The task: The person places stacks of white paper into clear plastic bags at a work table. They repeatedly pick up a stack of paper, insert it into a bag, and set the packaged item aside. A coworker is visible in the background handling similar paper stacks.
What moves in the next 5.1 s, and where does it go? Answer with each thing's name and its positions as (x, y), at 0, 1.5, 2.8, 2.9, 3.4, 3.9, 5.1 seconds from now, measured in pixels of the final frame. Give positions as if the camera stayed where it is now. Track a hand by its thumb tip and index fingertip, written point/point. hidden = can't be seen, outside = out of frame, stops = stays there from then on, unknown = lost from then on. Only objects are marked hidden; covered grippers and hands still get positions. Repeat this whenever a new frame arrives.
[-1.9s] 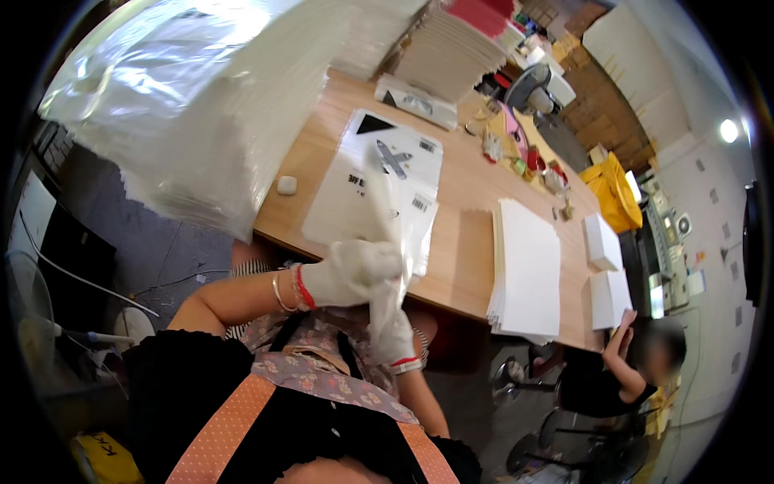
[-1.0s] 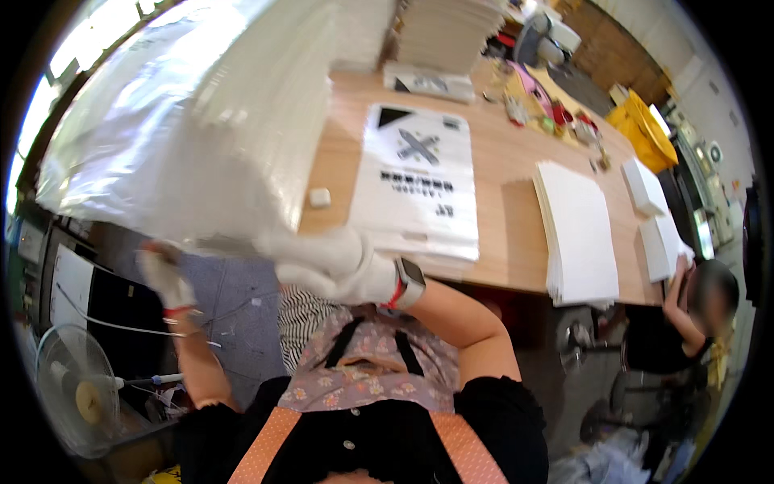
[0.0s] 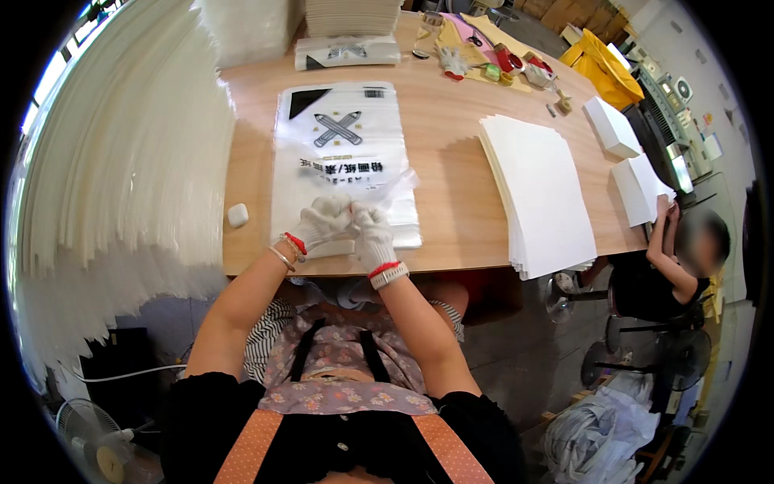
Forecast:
clear printed plastic bag: (343, 157) (364, 179) (316, 174) (328, 171) (351, 184) (353, 267) hidden
stack of white paper: (541, 190) (548, 182) (417, 239) (414, 261) (365, 260) (345, 280) hidden
left hand: (347, 200)/(344, 203) (425, 279)/(434, 266) (369, 153)/(380, 132) (406, 212)/(418, 188) (354, 249)/(356, 233) (288, 345)/(286, 336) unknown
right hand: (355, 214)/(350, 212) (548, 249)/(557, 240) (457, 308)/(454, 294) (442, 300)/(444, 283) (425, 236)/(435, 223) (411, 340)/(424, 310) (109, 87)/(121, 46)

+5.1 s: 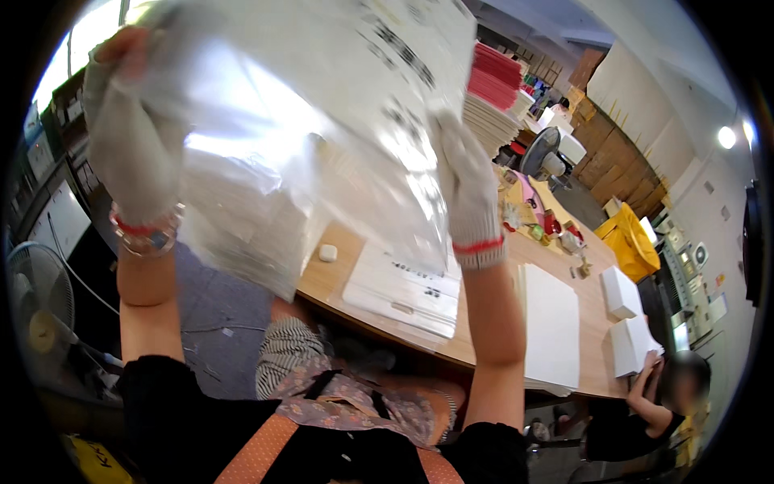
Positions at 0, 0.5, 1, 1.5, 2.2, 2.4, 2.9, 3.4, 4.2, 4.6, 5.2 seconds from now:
clear printed plastic bag: (314, 97) (246, 93) hidden hidden hidden hidden hidden hidden hidden hidden hidden
clear printed plastic bag: (405, 284) (405, 284) (447, 260) (451, 247) (446, 258) (441, 265) (441, 265) (441, 265) (445, 269) (433, 272) (405, 331)
stack of white paper: (551, 324) (551, 324) (551, 324) (551, 324) (551, 324) (551, 324) (560, 330) (500, 367) (446, 322) (416, 319) (406, 329)
left hand: (145, 82)/(153, 49) (226, 267)/(232, 265) (407, 305)/(402, 301) (412, 255)/(408, 264) (434, 262)/(443, 240) (414, 258)/(421, 229) (470, 370)/(474, 370) (458, 376)/(462, 360) (469, 341)/(473, 330) (389, 283)/(392, 273) (321, 369)/(328, 359)
right hand: (451, 144)/(440, 120) (330, 297)/(318, 281) (376, 387)/(372, 384) (425, 291)/(422, 290) (428, 319)/(431, 309) (506, 373)/(527, 358) (543, 361)/(547, 358) (509, 406)/(497, 400) (464, 339)/(475, 335) (460, 326)/(471, 318) (420, 416)/(428, 402)

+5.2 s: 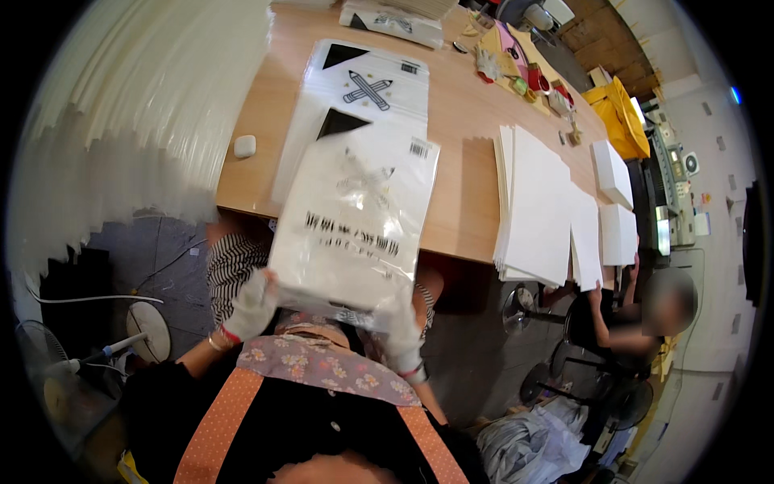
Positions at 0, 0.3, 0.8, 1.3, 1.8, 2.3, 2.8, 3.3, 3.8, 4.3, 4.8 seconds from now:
clear printed plastic bag: (357, 224) (361, 210) (99, 90) hidden hidden hidden hidden hidden hidden hidden hidden
stack of white paper: (356, 224) (361, 217) (133, 13) hidden hidden hidden hidden hidden hidden hidden hidden
clear printed plastic bag: (363, 91) (363, 91) (363, 91) (363, 91) (365, 129) (375, 124) (382, 105) (367, 147) (364, 141) stops
stack of white paper: (538, 206) (538, 206) (538, 206) (538, 206) (538, 206) (538, 206) (538, 206) (538, 206) (545, 203) (473, 248) (468, 240)
left hand: (267, 295)/(271, 281) (290, 260)/(292, 259) unknown
right hand: (390, 325)/(396, 306) (418, 298)/(415, 285) (399, 81)/(378, 39) (117, 277)/(82, 235) (346, 293)/(341, 287) (369, 184)/(358, 187) (388, 162)/(398, 154) (385, 226)/(387, 210) (526, 239)/(524, 240) (483, 289)/(477, 283) (443, 277)/(450, 264)

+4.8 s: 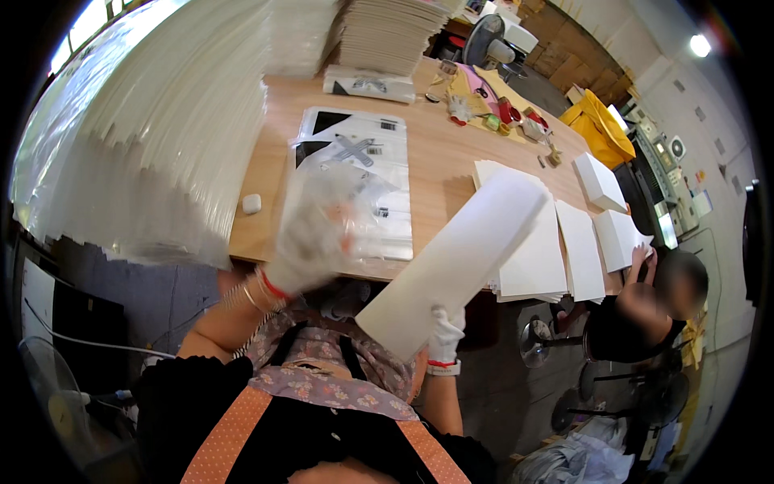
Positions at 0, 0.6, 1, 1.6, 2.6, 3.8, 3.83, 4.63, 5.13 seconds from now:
clear printed plastic bag: (342, 188) (359, 183) (366, 202) (351, 290) (153, 126) hidden hidden hidden hidden
stack of white paper: (453, 264) (405, 282) (362, 264) (349, 287) (172, 94) hidden hidden hidden hidden
clear printed plastic bag: hidden hidden hidden (345, 162) (345, 162) (353, 179) (352, 180) (359, 172) (359, 188)
left hand: (351, 250)/(357, 223) (404, 233)/(411, 219) (359, 269)/(374, 261) (283, 354)/(285, 339) unknown
right hand: (436, 301)/(441, 289) (418, 304)/(423, 289) (419, 258)/(436, 246) (385, 367)/(401, 342) (283, 87)/(287, 42) (360, 271)/(354, 269) (359, 251)/(352, 249) (337, 226)/(338, 217) (505, 287)/(522, 271)

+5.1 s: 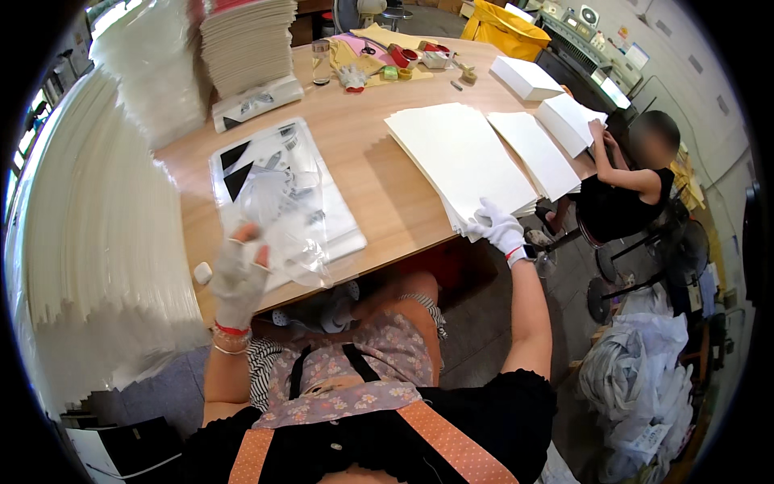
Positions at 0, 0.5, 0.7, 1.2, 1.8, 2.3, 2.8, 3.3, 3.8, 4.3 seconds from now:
clear printed plastic bag: (278, 212) (278, 212) (278, 212) (278, 212) (268, 218) (289, 204) (317, 259) (316, 256) (311, 260) (321, 264)
stack of white paper: (462, 161) (464, 158) (448, 200) (402, 244) (348, 229) (318, 247) (314, 289) (307, 259) (303, 263) (314, 269)
left hand: (264, 251)/(252, 226) (422, 301)/(425, 297) (406, 247)/(421, 251) (390, 323)/(386, 283) (263, 157)/(282, 155) (358, 256)/(357, 234) (274, 335)/(265, 322) (283, 356)/(283, 351) (272, 326)/(277, 313) (290, 327)/(295, 319)
right hand: (473, 226)/(484, 202) (479, 198)/(484, 200) (445, 247)/(441, 234) (403, 279)/(398, 270) (407, 289)/(399, 276) (376, 237)/(392, 228) (382, 295)/(383, 275) (412, 311)/(416, 290) (371, 290)/(374, 262) (414, 286)/(411, 277)

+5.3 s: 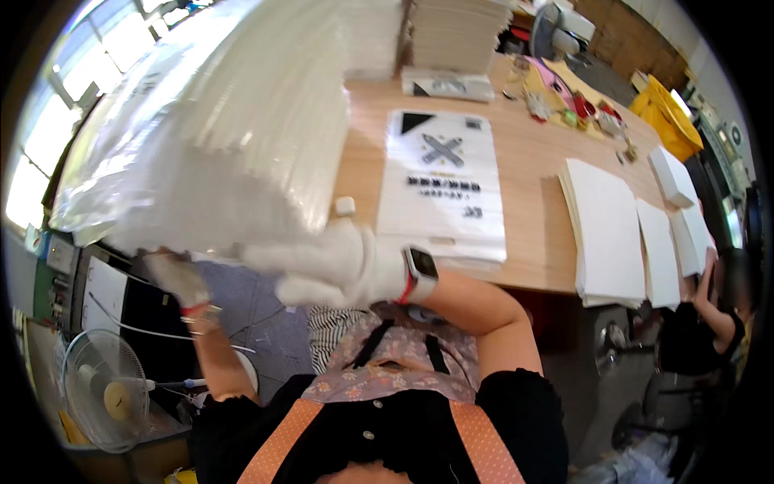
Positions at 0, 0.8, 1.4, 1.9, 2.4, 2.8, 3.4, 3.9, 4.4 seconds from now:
clear printed plastic bag: (443, 184) (457, 176) (457, 168) (436, 188) (422, 185) (422, 185) (422, 185) (418, 187) (443, 191)
stack of white paper: (607, 230) (607, 230) (607, 230) (607, 230) (608, 223) (571, 268) (525, 266) (482, 241) (445, 243)
left hand: (155, 245)/(155, 231) (444, 223)/(435, 225) (449, 137)/(450, 133) (426, 191)/(425, 160) (487, 307)/(495, 302) (523, 283)/(529, 280) (480, 301)/(491, 277) (441, 159)/(448, 154) (460, 268)/(469, 258)
right hand: (286, 295)/(251, 253) (451, 241)/(442, 237) (434, 187)/(443, 172) (567, 286)/(582, 267) (593, 268)/(599, 260) (525, 320)/(524, 310) (510, 298)/(513, 286) (521, 303)/(518, 282) (501, 239)/(511, 230)

